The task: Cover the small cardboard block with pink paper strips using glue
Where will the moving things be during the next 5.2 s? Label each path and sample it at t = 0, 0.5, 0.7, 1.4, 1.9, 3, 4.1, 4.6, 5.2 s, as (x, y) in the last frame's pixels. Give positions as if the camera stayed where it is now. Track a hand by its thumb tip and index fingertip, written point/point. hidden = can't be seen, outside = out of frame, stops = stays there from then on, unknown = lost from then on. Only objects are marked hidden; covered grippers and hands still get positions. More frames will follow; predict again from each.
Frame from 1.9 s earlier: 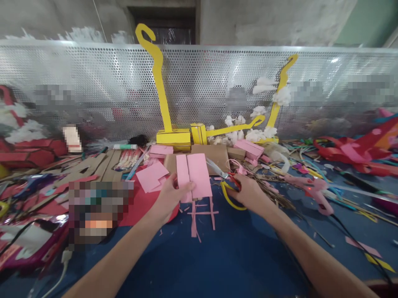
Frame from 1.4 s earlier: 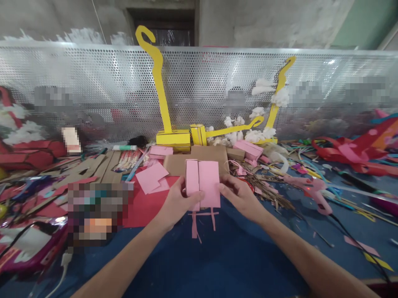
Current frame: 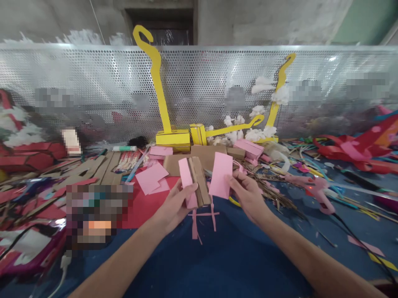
small cardboard block partly covered in pink paper: (194, 182) (194, 180) (195, 182) (203, 193) (196, 185) (194, 194) (148, 170) (111, 165) (167, 175)
pink paper rectangle: (221, 175) (227, 172) (226, 174) (225, 174) (226, 174) (211, 189) (160, 156) (113, 147) (183, 170)
left hand: (197, 184)/(196, 178) (183, 175)/(197, 175) (188, 177)/(200, 179) (190, 177)/(209, 189) (193, 178)/(194, 177) (202, 187)/(198, 174) (153, 161)/(148, 160) (116, 154)/(113, 157) (175, 172)/(167, 162)
right hand: (227, 177)/(228, 185) (234, 172)/(233, 181) (233, 173)/(231, 181) (230, 176)/(226, 177) (231, 176)/(229, 177) (216, 190)/(226, 200) (220, 185)/(219, 187) (227, 171)/(226, 173) (241, 190)/(238, 193)

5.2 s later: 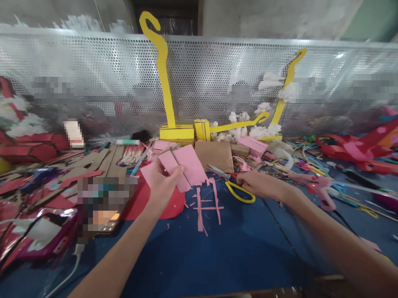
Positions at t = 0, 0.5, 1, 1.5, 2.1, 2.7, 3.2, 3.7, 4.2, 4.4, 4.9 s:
small cardboard block partly covered in pink paper: (174, 170) (178, 173) (181, 174) (187, 171) (189, 171) (161, 166) stops
pink paper rectangle: (190, 165) (194, 169) (196, 171) (202, 178) (210, 176) (221, 186) (218, 189) (213, 185) stops
thin dark craft knife: hidden hidden hidden (289, 204) (234, 158) (240, 164) (237, 168) (227, 189) (213, 187) stops
left hand: (182, 166)/(174, 156) (186, 169)/(178, 157) (188, 172)/(180, 158) (195, 180)/(188, 159) (193, 179)/(186, 161) (202, 180)/(205, 175) (209, 182)/(211, 184) (205, 179)/(207, 181) (202, 182)/(206, 186) stops
right hand: (244, 186)/(242, 189) (265, 196)/(260, 198) (271, 206)/(271, 207) (293, 209)/(286, 207) (218, 169)/(219, 172) (226, 178)/(227, 181) (225, 178)/(224, 179) (230, 201)/(222, 182) (221, 213)/(214, 180) (223, 212)/(215, 180) (225, 212)/(216, 180)

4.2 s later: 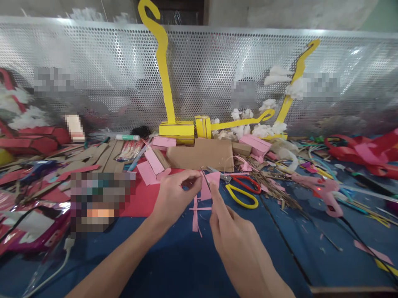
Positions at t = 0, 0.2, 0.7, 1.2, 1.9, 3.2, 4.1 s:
pink paper rectangle: (210, 184) (209, 184) (208, 184) (208, 185) (206, 187) (209, 186) (200, 200)
thin dark craft knife: (209, 186) (209, 185) (208, 184) (208, 183) (206, 185) (207, 185) (201, 195)
left hand: (198, 181)/(202, 184) (198, 181)/(203, 183) (198, 180)/(201, 184) (197, 179)/(201, 182) (196, 180)/(200, 183) (197, 177)/(200, 181) (193, 182)/(192, 188)
right hand: (217, 214)/(210, 180) (219, 214)/(211, 179) (220, 214)/(212, 179) (222, 215)/(210, 181) (225, 222)/(213, 182) (218, 217)/(208, 186) (212, 209)/(204, 196)

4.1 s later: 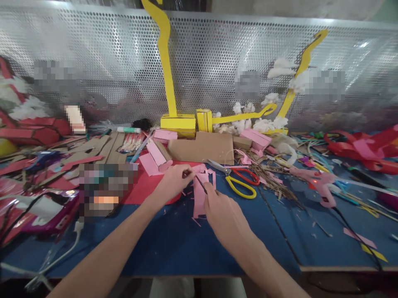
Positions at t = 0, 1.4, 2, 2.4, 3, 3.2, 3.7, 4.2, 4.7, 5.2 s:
pink paper rectangle: (201, 190) (202, 187) (199, 187) (198, 187) (199, 187) (199, 187) (198, 187) (199, 185) (200, 183) (201, 180)
thin dark craft knife: (202, 185) (202, 182) (201, 179) stops
right hand: (213, 199)/(204, 186) (208, 195)/(204, 182) (209, 195)/(202, 180) (210, 197)/(201, 180) (205, 196)/(202, 182) (206, 195)/(203, 182) (206, 196)/(203, 186) (208, 195)/(203, 185) (210, 193)/(203, 178) (208, 191)/(204, 181)

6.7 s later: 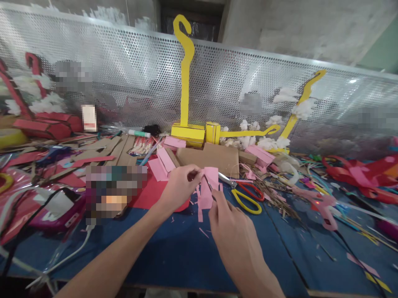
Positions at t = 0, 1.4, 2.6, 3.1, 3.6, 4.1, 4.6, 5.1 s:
pink paper rectangle: (208, 186) (209, 188) (210, 182) (211, 180) (209, 187) (207, 189) (205, 193) (214, 177)
thin dark craft knife: (210, 187) (211, 189) (209, 189) (210, 190) (209, 189) (209, 190) (211, 191) (233, 173)
right hand: (217, 206)/(211, 194) (219, 208)/(213, 196) (215, 209)/(210, 195) (216, 206)/(212, 197) (216, 206)/(210, 196) (216, 206)/(210, 200) (217, 201)/(211, 196) (235, 181)/(232, 177)

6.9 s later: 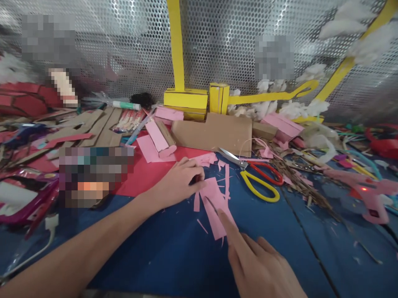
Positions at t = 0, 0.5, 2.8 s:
thin dark craft knife: (215, 208) (211, 215) hidden
right hand: (239, 244)/(219, 212) (238, 260)/(212, 220) unknown

